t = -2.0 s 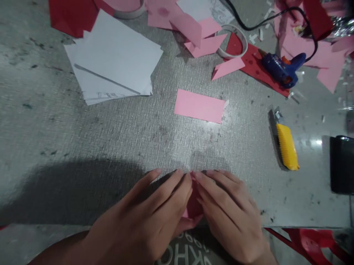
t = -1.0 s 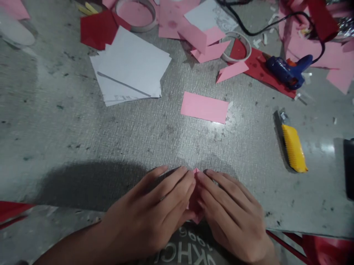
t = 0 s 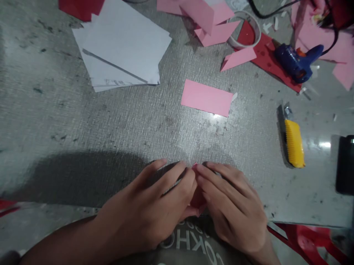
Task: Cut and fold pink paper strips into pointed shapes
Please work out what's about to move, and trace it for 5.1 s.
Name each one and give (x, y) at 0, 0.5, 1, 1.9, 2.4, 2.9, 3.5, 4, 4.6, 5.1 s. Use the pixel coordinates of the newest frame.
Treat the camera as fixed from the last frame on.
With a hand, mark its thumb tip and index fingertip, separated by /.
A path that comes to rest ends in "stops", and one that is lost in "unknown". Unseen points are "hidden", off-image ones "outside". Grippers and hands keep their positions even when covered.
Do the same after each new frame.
pink paper strip: (196, 194) (197, 196) (196, 196) (194, 193) (193, 192) (195, 194) (195, 192) (189, 182) (179, 207) (201, 213)
left hand: (195, 206)/(197, 181) (197, 205)/(198, 180) (197, 204)/(199, 180) (190, 202)/(199, 175) (189, 196)/(196, 172) (191, 199)/(195, 172) (190, 198)/(195, 172) (176, 180)/(185, 159) (157, 219)/(164, 210) (174, 222)/(177, 222)
right hand: (212, 195)/(196, 181) (211, 193)/(196, 182) (211, 197)/(195, 185) (203, 200)/(196, 191) (206, 206)/(197, 197) (202, 205)/(197, 197) (200, 202)/(199, 195) (204, 221)/(206, 208) (202, 216)/(196, 207) (225, 216)/(215, 215)

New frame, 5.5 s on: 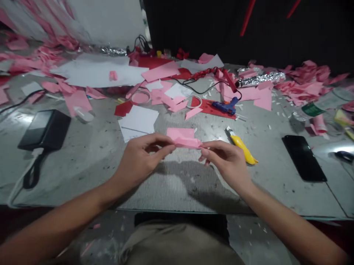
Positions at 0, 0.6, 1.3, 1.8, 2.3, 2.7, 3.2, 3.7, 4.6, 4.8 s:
pink paper strip: (187, 144) (186, 140) (186, 142) (186, 142) (190, 145) (188, 149) (187, 150) (186, 144) (169, 118) (169, 118)
pink paper strip: (180, 133) (180, 133) (180, 133) (180, 133) (180, 133) (180, 133) (180, 133) (180, 133) (180, 138) (178, 142)
left hand: (176, 146)/(174, 146) (184, 142)/(185, 137) (174, 143)/(177, 142) (177, 144)/(177, 142) (182, 147)/(184, 148) (182, 149)/(183, 154) (180, 148)/(182, 154) (177, 143)/(166, 155) (178, 149)/(181, 139) (176, 148)/(177, 146)
right hand: (201, 150)/(199, 150) (192, 146)/(190, 137) (197, 145)/(196, 143) (197, 142)/(196, 136) (192, 148)/(190, 142) (193, 147)/(188, 149) (192, 149)/(189, 155) (197, 139)/(194, 139) stops

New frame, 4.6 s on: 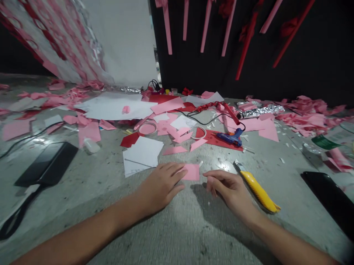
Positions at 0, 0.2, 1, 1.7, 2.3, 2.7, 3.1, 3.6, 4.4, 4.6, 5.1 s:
pink paper strip: (186, 172) (183, 177) (196, 198) (201, 212) (200, 214) (200, 211) stops
left hand: (183, 185)/(187, 173) (181, 185)/(183, 182) (195, 197)/(197, 202) (201, 190)/(201, 195) (200, 192)/(201, 198) (200, 191)/(200, 200) (200, 191)/(201, 198) (199, 190)/(200, 196) (199, 192)/(199, 201) stops
right hand: (207, 176)/(202, 177) (206, 177)/(201, 178) (196, 194)/(189, 189) (198, 200)/(196, 210) (195, 200)/(193, 210) (194, 197)/(193, 209) (196, 199)/(194, 213) (194, 200)/(192, 213) (194, 200)/(191, 211) (193, 203)/(191, 214) (193, 200)/(191, 210)

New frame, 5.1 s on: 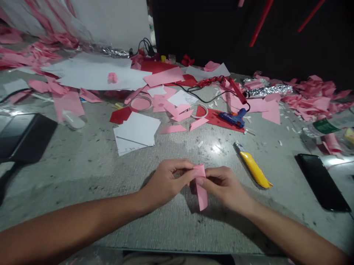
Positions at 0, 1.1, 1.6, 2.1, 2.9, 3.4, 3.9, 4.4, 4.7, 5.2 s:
pink paper strip: (201, 187) (201, 187) (200, 181) (200, 182) (197, 178) (196, 175) (195, 173) (196, 171) (200, 179) (199, 184)
left hand: (199, 173)/(199, 182) (199, 170)/(202, 176) (197, 166)/(199, 172) (197, 165)/(198, 174) (194, 162)/(192, 175) (194, 159)/(190, 174) (197, 163)/(193, 176) (196, 164)/(192, 177) (201, 174)/(198, 183) (198, 169)/(191, 184)
right hand: (193, 180)/(189, 187) (195, 180)/(201, 194) unknown

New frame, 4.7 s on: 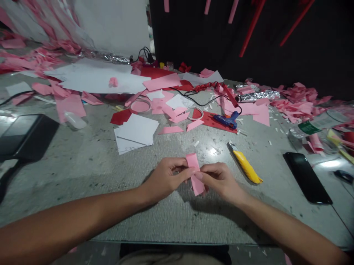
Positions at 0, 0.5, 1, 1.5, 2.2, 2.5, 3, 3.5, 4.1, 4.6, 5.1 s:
pink paper strip: (195, 174) (195, 179) (195, 184) (192, 180) (184, 165) (184, 167) (193, 162) (191, 157) (192, 167) (192, 176) (192, 175)
left hand: (197, 169)/(194, 178) (194, 164)/(187, 179) (198, 171)/(192, 180) (193, 163)/(188, 173) (178, 146)/(179, 158) (176, 144)/(177, 157) (192, 162)/(192, 170) (193, 162)/(190, 172) (195, 165)/(192, 175) (193, 162)/(186, 173) (189, 161)/(183, 174)
right hand: (193, 176)/(198, 188) (191, 175)/(198, 191) (192, 175)/(206, 194) (191, 174)/(201, 192) (191, 176)/(192, 191) (199, 170)/(201, 185) (192, 170)/(196, 180) (192, 171)/(192, 182) (191, 178)/(192, 193) (191, 176)/(200, 191) (191, 179)/(201, 194)

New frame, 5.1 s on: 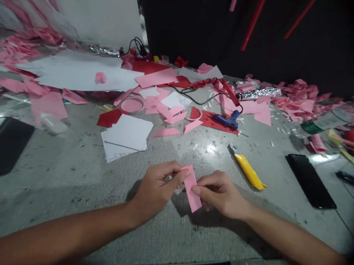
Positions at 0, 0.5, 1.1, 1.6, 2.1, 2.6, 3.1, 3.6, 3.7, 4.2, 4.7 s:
pink paper strip: (191, 188) (189, 191) (183, 188) (196, 195) (194, 182) (191, 184) (196, 189) (196, 200) (197, 196) (188, 197) (189, 199)
left hand: (187, 171)/(181, 187) (188, 174)/(182, 187) (183, 174)/(176, 187) (184, 168)/(183, 173) (191, 176)/(188, 184) (198, 193)/(196, 186) (205, 207)/(196, 194) (196, 188)/(187, 205) (193, 184)/(183, 199) (188, 182)/(176, 189) (186, 181)/(183, 179)
right hand: (190, 193)/(201, 209) (192, 196)/(198, 212) (194, 192)/(192, 199) (193, 193)/(199, 204) (196, 184)/(194, 191) (196, 189)/(193, 184) (199, 197)/(193, 177) (203, 177)/(197, 178) (202, 175)/(198, 178) (198, 180)/(192, 185) (203, 191)/(189, 194)

